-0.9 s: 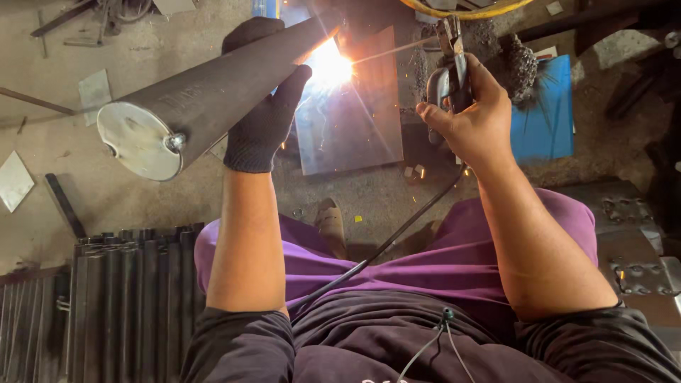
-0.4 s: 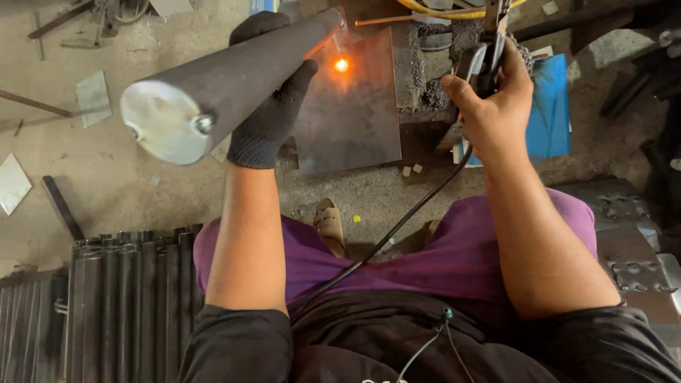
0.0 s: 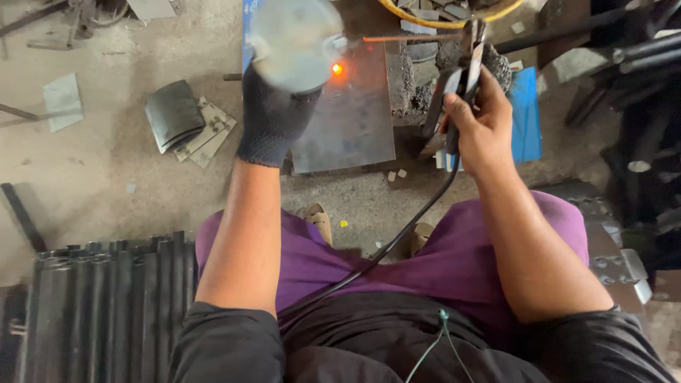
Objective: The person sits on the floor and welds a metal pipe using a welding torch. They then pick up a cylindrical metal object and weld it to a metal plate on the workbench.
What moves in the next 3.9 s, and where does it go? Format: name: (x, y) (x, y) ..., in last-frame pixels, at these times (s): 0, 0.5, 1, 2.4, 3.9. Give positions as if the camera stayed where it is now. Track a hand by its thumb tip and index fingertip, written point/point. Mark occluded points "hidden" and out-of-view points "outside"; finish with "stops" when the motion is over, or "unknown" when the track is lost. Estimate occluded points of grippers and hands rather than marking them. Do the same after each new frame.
dark metal pipe with end cap: (296, 48) outside stops
welding torch with electrode and cable: (465, 83) (400, 136) (352, 147) (349, 144) (354, 154)
left hand: (320, 70)/(300, 44) (303, 119)/(299, 125) (325, 129)/(325, 135) (293, 106)/(298, 108) (276, 94)/(280, 98)
right hand: (447, 98)/(460, 66) (397, 151)/(406, 110) (359, 159)/(352, 130) (363, 155)/(347, 132) (372, 160)/(355, 141)

